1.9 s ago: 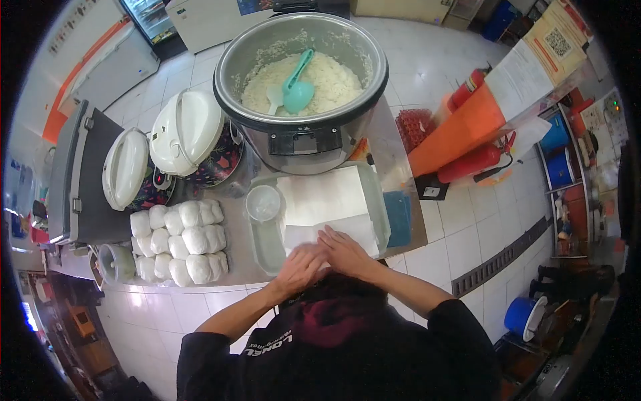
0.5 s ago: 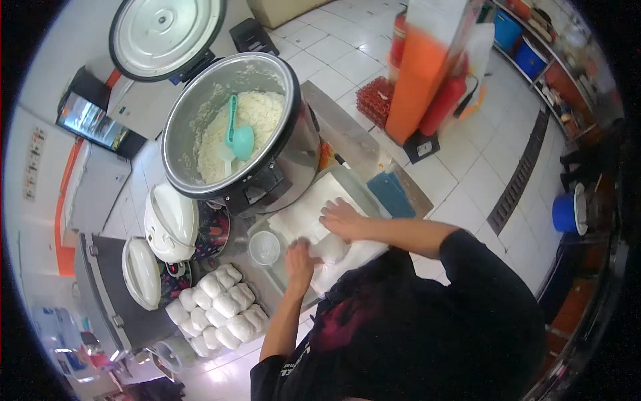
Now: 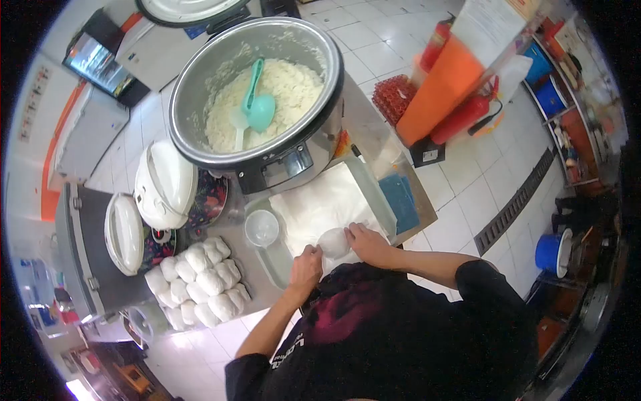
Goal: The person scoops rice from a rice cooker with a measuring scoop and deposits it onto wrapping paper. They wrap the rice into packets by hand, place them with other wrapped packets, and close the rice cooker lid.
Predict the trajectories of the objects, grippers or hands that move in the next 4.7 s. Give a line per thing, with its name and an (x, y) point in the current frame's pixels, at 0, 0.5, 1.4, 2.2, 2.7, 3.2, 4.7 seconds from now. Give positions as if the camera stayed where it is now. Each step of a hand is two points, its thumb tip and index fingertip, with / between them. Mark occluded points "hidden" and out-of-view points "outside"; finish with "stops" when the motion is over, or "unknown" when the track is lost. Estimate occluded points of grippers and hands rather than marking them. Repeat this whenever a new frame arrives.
teal measuring scoop: (258, 106) (258, 106) (258, 106) (258, 106) (258, 106) (258, 106) (268, 83)
white paper rice packet: (335, 244) (346, 257) (309, 282) (247, 295) (162, 301) (159, 309) hidden
left hand: (316, 256)/(321, 253) (329, 271)/(325, 259) (302, 314)/(303, 298) (240, 324)/(237, 311) (156, 312)/(161, 315) (156, 318)/(152, 320) (242, 116)/(240, 113)
right hand: (352, 240)/(351, 232) (357, 247)/(340, 241) (300, 296)/(299, 280) (239, 321)/(224, 306) (277, 321)/(270, 314) (253, 295)/(258, 292) (272, 74)/(269, 68)

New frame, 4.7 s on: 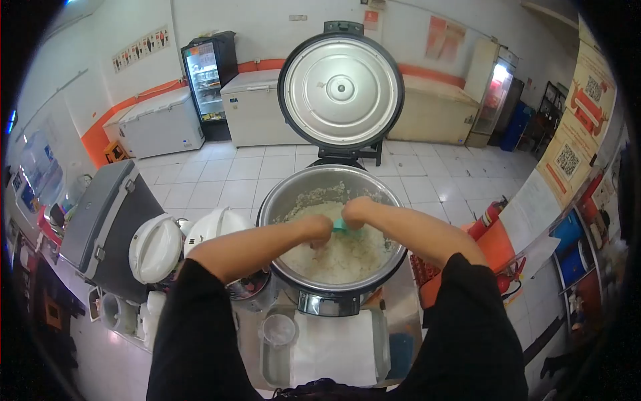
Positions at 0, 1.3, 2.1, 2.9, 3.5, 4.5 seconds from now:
teal measuring scoop: (346, 228) (355, 197) (364, 196) (360, 353) (317, 229) (335, 245)
white rice paddle: (319, 248) (337, 200) (330, 211) (310, 254) stops
left hand: (315, 244)/(314, 240) (328, 235)/(329, 222) (320, 228)/(316, 221) (306, 378)/(305, 359) (315, 393)/(320, 383) (325, 386)/(324, 381)
right hand: (353, 223)/(352, 215) (354, 226)/(354, 224) (364, 224)/(364, 223) (363, 369)/(372, 351) (353, 311)/(394, 277) (346, 386)/(347, 384)

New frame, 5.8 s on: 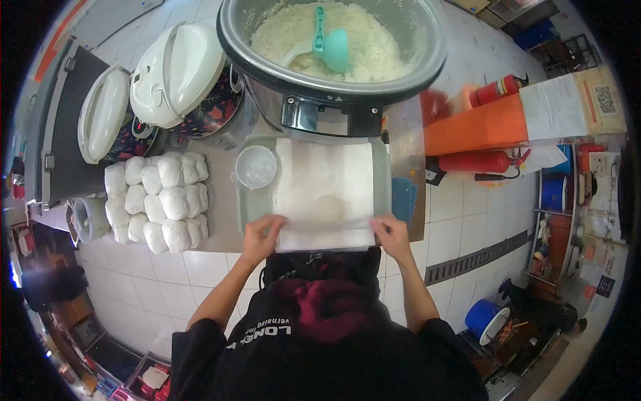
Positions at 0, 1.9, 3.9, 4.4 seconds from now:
left hand: (284, 224)/(287, 218) (307, 185)/(301, 172) (314, 203)/(312, 191) (303, 210)/(300, 206)
right hand: (370, 224)/(370, 222) (344, 186)/(336, 159) (341, 208)/(345, 195) (342, 201)/(341, 194)

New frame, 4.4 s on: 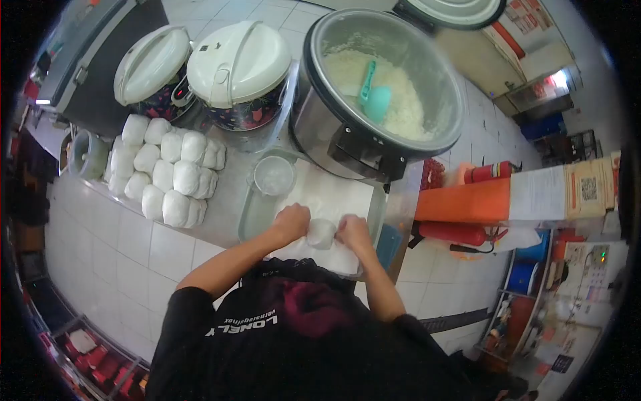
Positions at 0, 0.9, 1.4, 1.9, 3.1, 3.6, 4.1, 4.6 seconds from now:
teal measuring scoop: (374, 99) (374, 99) (374, 99) (374, 99) (374, 100) (406, 66) (391, 65) (385, 59)
white rice paddle: (349, 92) (349, 92) (349, 92) (349, 92) (349, 92) (361, 88) (381, 18) (150, 170)
white paper rice packet: (322, 234) (300, 235) (279, 248) (181, 190) (133, 181) stops
left hand: (302, 228)/(300, 224) (309, 235)/(299, 228) (293, 265)/(287, 245) (151, 229)/(148, 223) (206, 143)/(201, 127) (351, 87)/(350, 81) (351, 21)/(354, 16) (163, 205)/(153, 183)
right hand: (338, 230)/(339, 224) (306, 253)/(310, 243) (282, 257)/(282, 230) (170, 199)/(175, 182) (372, 67)/(364, 63) (437, 70)/(436, 68) (408, 78)/(409, 68) (397, 74)/(400, 68)

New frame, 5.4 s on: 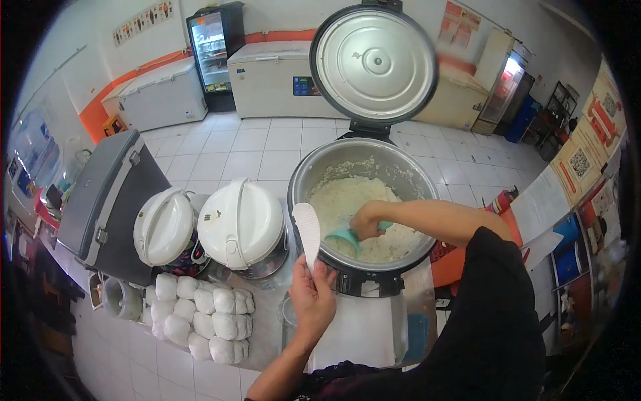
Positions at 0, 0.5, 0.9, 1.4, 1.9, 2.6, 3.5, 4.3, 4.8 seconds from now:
teal measuring scoop: (346, 239) (375, 217) (394, 183) (399, 191) (402, 189) (398, 197) (420, 316) (408, 328) (354, 238)
white rice paddle: (307, 235) (302, 211) (390, 184) (374, 173) (389, 184) (374, 183) (342, 223) stops
left hand: (319, 265)/(315, 252) (300, 249)/(292, 228) (392, 223)/(388, 209) (375, 194)/(371, 197) (385, 212)/(384, 212) (377, 211)/(376, 209) (323, 312)/(319, 300) (332, 367)/(326, 348) (336, 370)/(333, 367)
right hand: (367, 238)/(376, 236) (394, 236)/(398, 234) (397, 206)/(395, 216) (404, 217)/(406, 223) (409, 219)/(409, 222) (405, 228)/(403, 233) (414, 331)/(399, 326) (394, 349)/(406, 333) (361, 348)/(362, 336)

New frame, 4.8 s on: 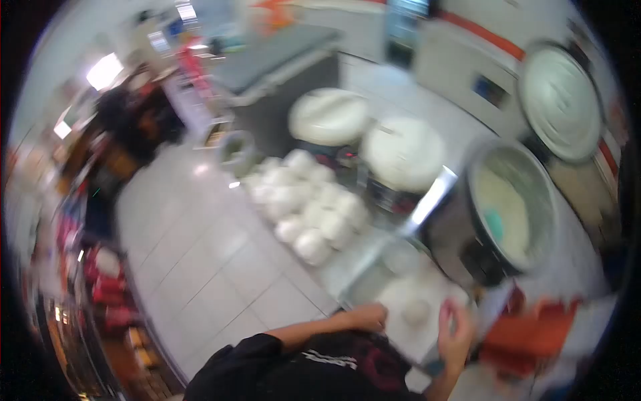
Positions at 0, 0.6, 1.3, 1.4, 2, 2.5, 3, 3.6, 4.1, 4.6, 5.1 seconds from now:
left hand: (380, 330)/(379, 326) (386, 329)/(388, 327) (396, 323)/(400, 321) (397, 324)/(401, 322) (392, 324)/(399, 319) (390, 322)/(390, 318) (390, 309)/(392, 310) (411, 294)/(411, 288) (425, 286)/(439, 271) (416, 308)/(426, 307) (392, 327)/(398, 325)
right hand: (445, 313)/(453, 304) (398, 345)/(403, 341) (405, 339)/(410, 337) (405, 340)/(411, 337) (406, 332)/(408, 330) (419, 346)/(421, 340) (426, 341)/(427, 340) (444, 324)/(446, 329) (451, 307)/(457, 303) (433, 309)/(439, 303) (408, 328)/(414, 318)

